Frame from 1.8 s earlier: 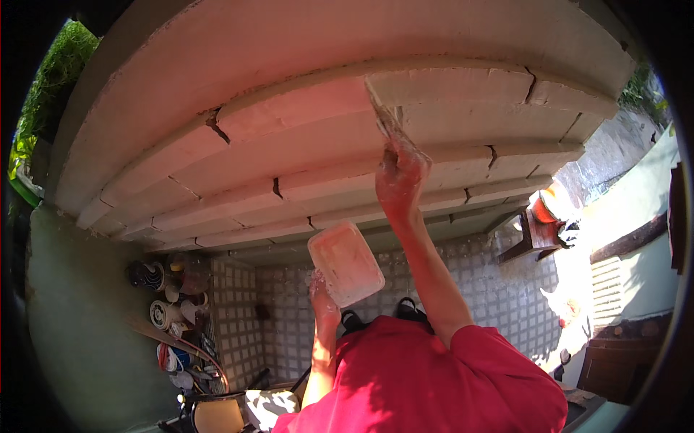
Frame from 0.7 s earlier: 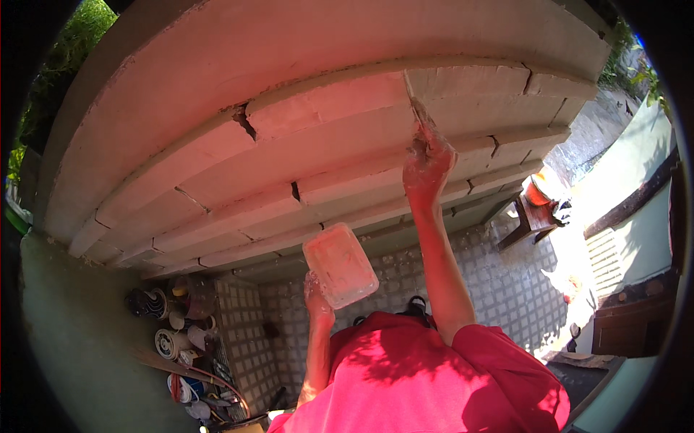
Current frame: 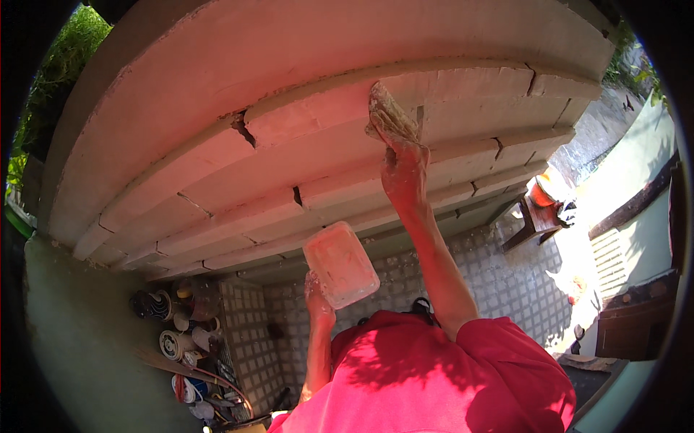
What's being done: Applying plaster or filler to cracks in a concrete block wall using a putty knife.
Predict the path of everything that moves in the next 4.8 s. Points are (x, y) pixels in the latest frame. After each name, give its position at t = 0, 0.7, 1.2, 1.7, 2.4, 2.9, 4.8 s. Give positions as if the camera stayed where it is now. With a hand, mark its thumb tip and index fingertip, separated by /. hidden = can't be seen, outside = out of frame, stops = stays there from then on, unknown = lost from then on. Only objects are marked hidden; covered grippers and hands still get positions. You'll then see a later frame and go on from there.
rectangular plastic filler tub: (342, 265) (341, 264) (330, 272) (333, 269) (331, 273) (324, 275) (314, 284)
plaster-covered red putty knife: (389, 111) (422, 108) (438, 97) (360, 125) (397, 99) (402, 99) (396, 107)
left hand: (310, 278)/(310, 271) (312, 276)/(311, 269) (307, 283)/(309, 274) (305, 282)/(306, 274) (305, 288)/(304, 281) (297, 287)/(298, 280) (287, 294)/(291, 286)
right hand: (398, 149)/(381, 120) (415, 156)/(409, 124) (435, 135)/(442, 103) (375, 160)/(367, 133) (389, 142)/(383, 108) (398, 146)/(400, 103) (384, 146)/(374, 109)

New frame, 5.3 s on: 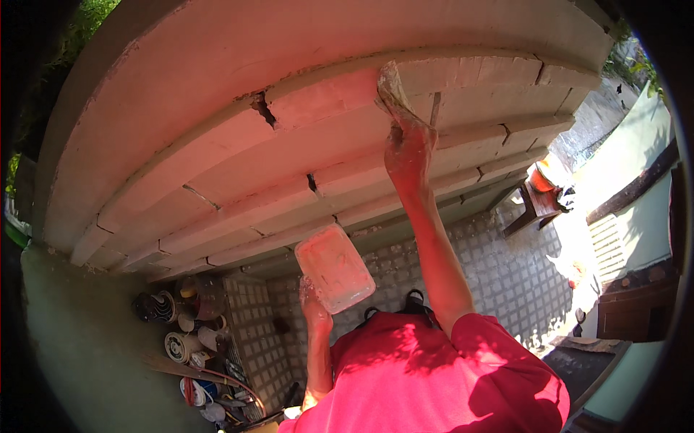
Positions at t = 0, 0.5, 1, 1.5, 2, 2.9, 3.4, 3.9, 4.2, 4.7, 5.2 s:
rectangular plastic filler tub: (335, 268) (332, 266) (332, 260) (332, 262) (337, 259) (335, 263) (334, 265) (345, 259) (352, 259) (356, 255) (340, 249)
plaster-covered red putty knife: (394, 92) (392, 88) (443, 97) (369, 84) (360, 92) (407, 86) (474, 83) (493, 82) (412, 84) (434, 77) (335, 154)
right hand: (402, 129)/(389, 96) (419, 118)/(386, 91) (446, 122)/(434, 97) (399, 108)/(368, 73) (361, 132)/(347, 96) (401, 124)/(398, 92) (462, 110)/(467, 83) (479, 112)/(488, 86) (404, 123)/(403, 91) (422, 117)/(424, 79) (354, 177)/(344, 152)

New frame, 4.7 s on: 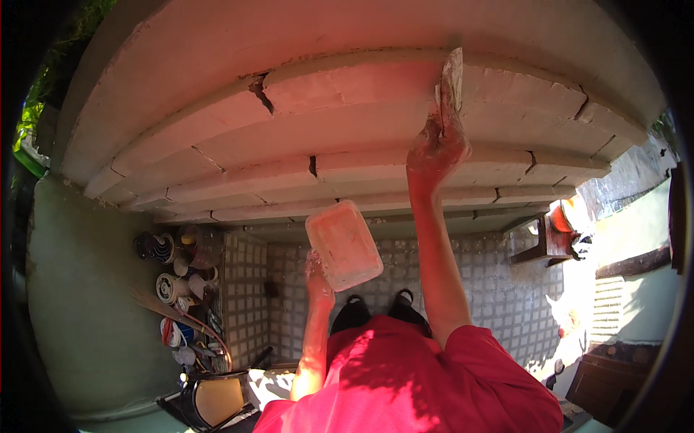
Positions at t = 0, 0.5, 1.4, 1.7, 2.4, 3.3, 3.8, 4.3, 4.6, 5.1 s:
rectangular plastic filler tub: (345, 246) (328, 237) (317, 241) (318, 243) (317, 247) (323, 246) (330, 235) (324, 233) (325, 236) (333, 242)
plaster-covered red putty knife: (451, 84) (325, 148) (333, 225) (320, 232) (305, 240) (324, 241) (376, 155) (330, 203) (320, 233) (329, 235)
left hand: (312, 256)/(312, 249) (296, 244)/(303, 236) (291, 245)/(298, 234) (292, 247)/(298, 236) (292, 248)/(300, 237) (296, 245)/(304, 236) (301, 237)/(310, 228) (292, 235)/(300, 225) (295, 235)/(304, 225) (304, 240)/(311, 229)
right hand: (430, 126)/(438, 85) (340, 175)/(334, 148) (343, 221)/(351, 201) (329, 230)/(334, 207) (314, 239)/(314, 218) (338, 237)/(345, 220) (391, 179)/(412, 149) (354, 201)/(360, 173) (336, 230)/(337, 206) (344, 227)/(347, 212)

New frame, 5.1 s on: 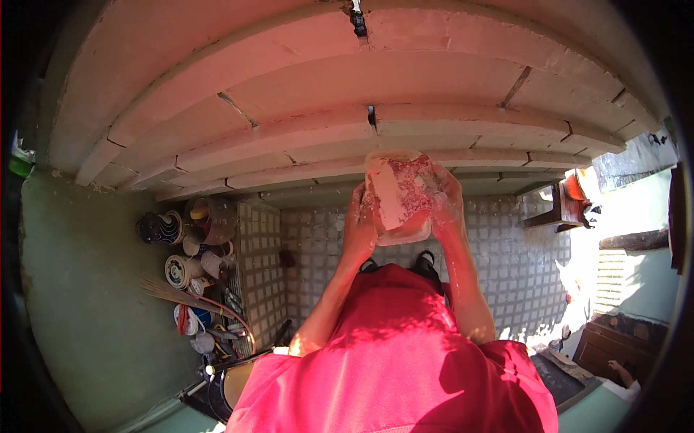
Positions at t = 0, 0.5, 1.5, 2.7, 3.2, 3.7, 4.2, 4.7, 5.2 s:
rectangular plastic filler tub: (398, 199) (396, 197) (378, 201) (348, 204) (347, 207) (344, 210) (340, 214) (330, 220) (326, 225)
plaster-covered red putty knife: (399, 191) (400, 190) (487, 71) (426, 67) (432, 67) (414, 55) (401, 54) (424, 46) (464, 48)
left hand: (367, 197)/(371, 185) (369, 194)/(370, 182) (341, 207)/(344, 195) (311, 209)/(314, 201) (314, 212)/(321, 204) (308, 215)/(315, 206) (306, 217)/(312, 209) (297, 226)/(299, 216) (293, 231)/(298, 220)
right hand: (419, 181)/(417, 165) (417, 182)/(413, 167) (501, 92)/(513, 75) (425, 106)/(431, 63) (429, 102)/(421, 61) (429, 94)/(423, 55) (415, 90)/(406, 54) (436, 87)/(435, 47) (449, 85)/(453, 45)

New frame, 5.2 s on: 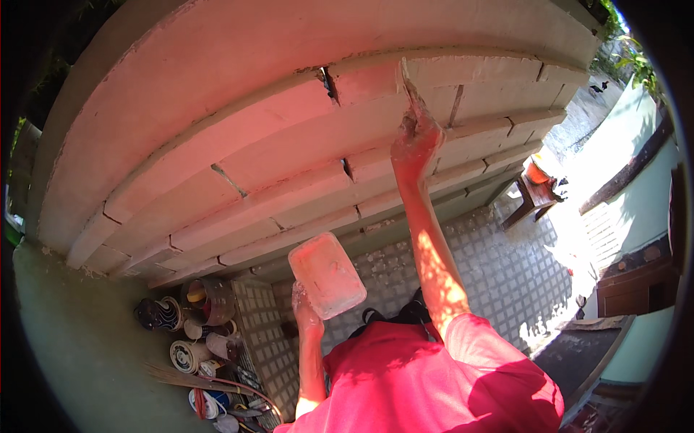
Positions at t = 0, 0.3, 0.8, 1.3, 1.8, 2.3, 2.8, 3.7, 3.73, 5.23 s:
rectangular plastic filler tub: (327, 275) (325, 277) (324, 275) (342, 267) (347, 269) (341, 263) (318, 264) (309, 264) stops
plaster-covered red putty knife: (410, 89) (375, 111) (369, 106) (367, 112) (372, 103) (357, 115) (334, 118) (390, 101) (391, 102) (342, 106)
left hand: (299, 287)/(301, 278) (298, 289)/(300, 279) (298, 287)/(299, 278) (314, 283)/(315, 273) (324, 286)/(325, 276) (316, 279)/(319, 269) (291, 277)/(295, 268) (280, 278)/(283, 270) (280, 278)/(282, 271) (278, 274)/(283, 265)
right hand: (406, 121)/(401, 89) (387, 138)/(379, 107) (388, 136)/(381, 108) (387, 141)/(377, 108) (390, 130)/(380, 98) (374, 144)/(363, 112) (347, 149)/(334, 115) (403, 109)/(405, 97) (406, 109)/(408, 96) (347, 139)/(342, 116)

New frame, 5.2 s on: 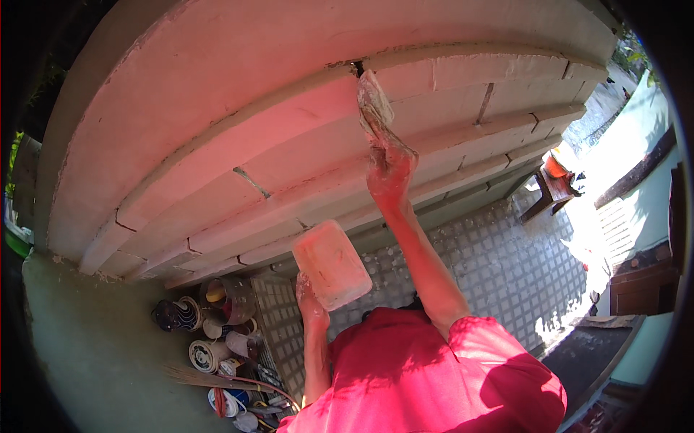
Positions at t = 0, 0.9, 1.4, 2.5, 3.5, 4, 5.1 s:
rectangular plastic filler tub: (332, 265) (325, 268) (321, 269) (329, 262) (316, 282) (306, 292) (324, 285)
plaster-covered red putty knife: (375, 105) (376, 104) (412, 106) (441, 77) (396, 100) (371, 107) (399, 84)
right hand: (380, 141)/(376, 116) (380, 141)/(375, 114) (421, 140)/(421, 112) (432, 116)/(432, 91) (396, 129)/(396, 106) (377, 142)/(371, 122) (394, 121)/(391, 94)

